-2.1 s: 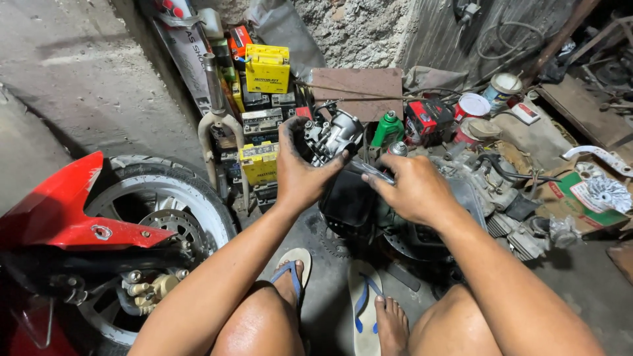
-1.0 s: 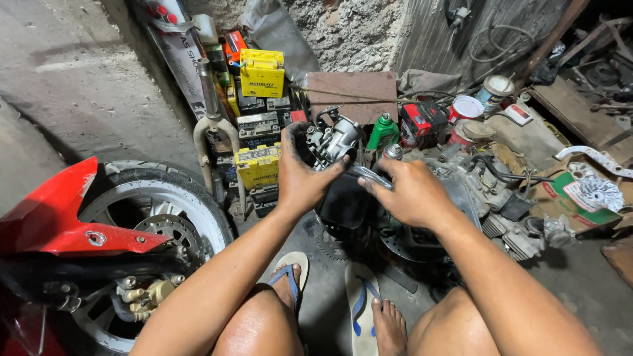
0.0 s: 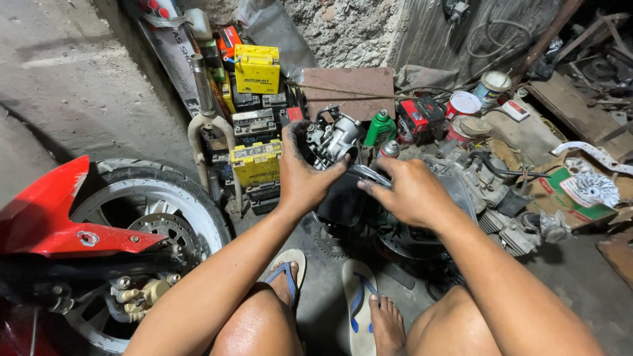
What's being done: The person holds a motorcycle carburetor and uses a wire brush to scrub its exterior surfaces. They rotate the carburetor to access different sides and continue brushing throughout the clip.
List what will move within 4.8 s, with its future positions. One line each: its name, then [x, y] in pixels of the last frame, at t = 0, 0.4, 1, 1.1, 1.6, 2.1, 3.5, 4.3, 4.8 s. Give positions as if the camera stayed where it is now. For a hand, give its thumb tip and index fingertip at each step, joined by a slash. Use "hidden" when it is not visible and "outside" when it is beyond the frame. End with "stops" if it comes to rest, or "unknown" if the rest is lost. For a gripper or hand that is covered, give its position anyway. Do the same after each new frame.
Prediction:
right hand: [366, 185]/[372, 175] [376, 177]/[376, 172] [376, 175]/[377, 167] [374, 173]/[373, 169] [368, 181]/[373, 175] [367, 181]/[373, 176] [363, 197]/[371, 180] [367, 179]/[370, 172] [378, 183]/[383, 175]

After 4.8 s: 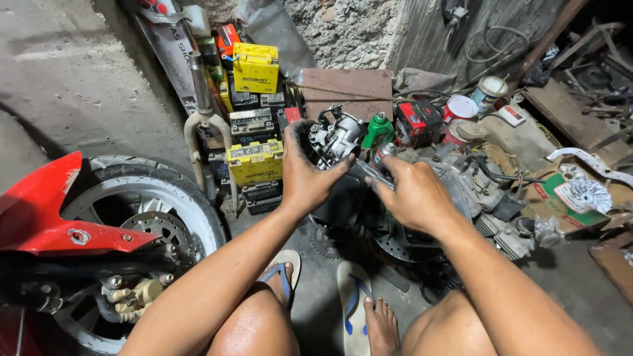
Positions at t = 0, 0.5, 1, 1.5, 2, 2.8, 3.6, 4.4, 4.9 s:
silver motorcycle carburetor: [333, 137] [332, 135] [334, 131] [328, 130] [330, 132] [325, 131] [330, 133] [328, 132] [319, 131]
small wire brush: [376, 174] [373, 173] [371, 162] [370, 168] [370, 166] [363, 165] [367, 166] [370, 166] [363, 165]
left hand: [355, 156]/[308, 120] [353, 155]/[306, 123] [351, 152]/[302, 119] [346, 151]/[295, 118] [349, 153]/[301, 118] [341, 149]/[291, 116] [351, 153]/[303, 120] [342, 150]/[293, 118] [336, 150]/[287, 118]
right hand: [375, 184]/[381, 176] [375, 183]/[376, 172] [379, 166]/[383, 169] [374, 177]/[382, 172] [381, 171]/[384, 177] [372, 173]/[375, 178] [376, 170]/[379, 172] [373, 174]/[382, 168] [366, 175]/[373, 166]

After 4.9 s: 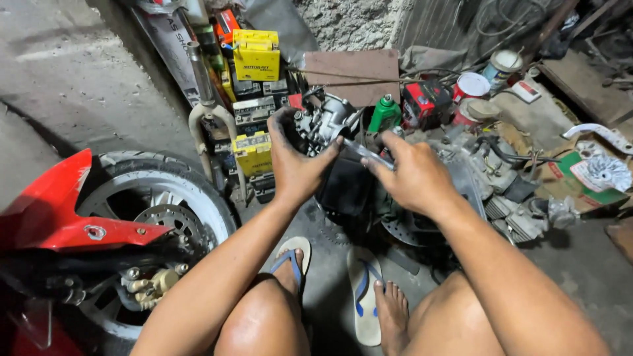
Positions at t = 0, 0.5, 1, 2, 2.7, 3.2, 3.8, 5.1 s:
silver motorcycle carburetor: [322, 121] [325, 120] [326, 120] [318, 119] [321, 125] [315, 120] [318, 119] [307, 103]
small wire brush: [368, 153] [369, 158] [369, 154] [378, 137] [379, 130] [376, 135] [368, 131] [374, 101]
left hand: [340, 140]/[289, 109] [342, 138]/[290, 109] [342, 138]/[290, 110] [329, 144]/[283, 122] [314, 129]/[289, 122] [312, 122]/[284, 119] [316, 127]/[291, 116] [315, 120]/[275, 102]
right hand: [372, 164]/[379, 154] [367, 170]/[375, 162] [382, 162]/[390, 166] [406, 146]/[407, 160] [401, 143]/[406, 158] [393, 144]/[398, 166] [389, 145]/[401, 161] [389, 100]/[393, 112]

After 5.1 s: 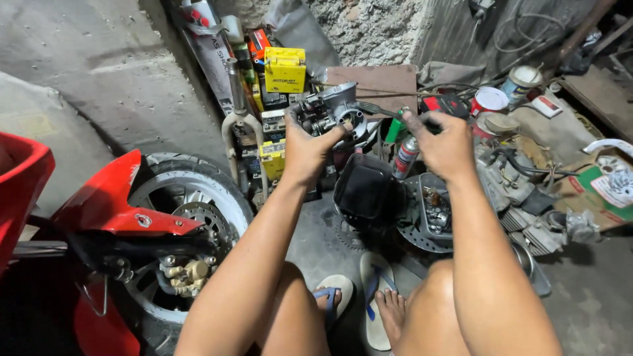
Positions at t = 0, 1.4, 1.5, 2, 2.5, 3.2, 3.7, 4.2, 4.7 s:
silver motorcycle carburetor: [330, 114] [359, 121] [357, 119] [350, 121] [350, 119] [361, 122] [357, 125] [360, 138] [361, 143]
small wire brush: [391, 114] [414, 128] [411, 127] [411, 121] [410, 126] [416, 124] [414, 121] [406, 124] [400, 131]
left hand: [337, 129]/[301, 113] [376, 138]/[348, 99] [376, 140]/[346, 102] [367, 138]/[327, 109] [366, 137]/[325, 109] [378, 141]/[335, 121] [379, 143]/[337, 109] [383, 154]/[359, 101] [372, 162]/[346, 113]
right hand: [404, 112]/[408, 124] [428, 126]/[437, 120] [424, 123]/[432, 121] [422, 119]/[430, 121] [422, 127]/[427, 131] [425, 120]/[425, 125] [422, 119]/[424, 126] [415, 123]/[419, 129] [410, 129]/[415, 131]

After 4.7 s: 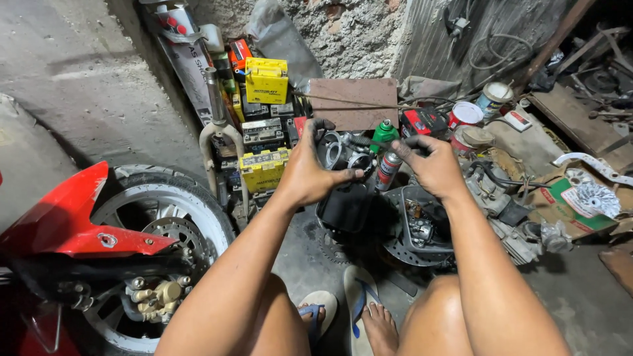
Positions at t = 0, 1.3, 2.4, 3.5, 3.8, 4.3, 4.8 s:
silver motorcycle carburetor: [344, 156] [344, 149] [347, 150] [346, 146] stops

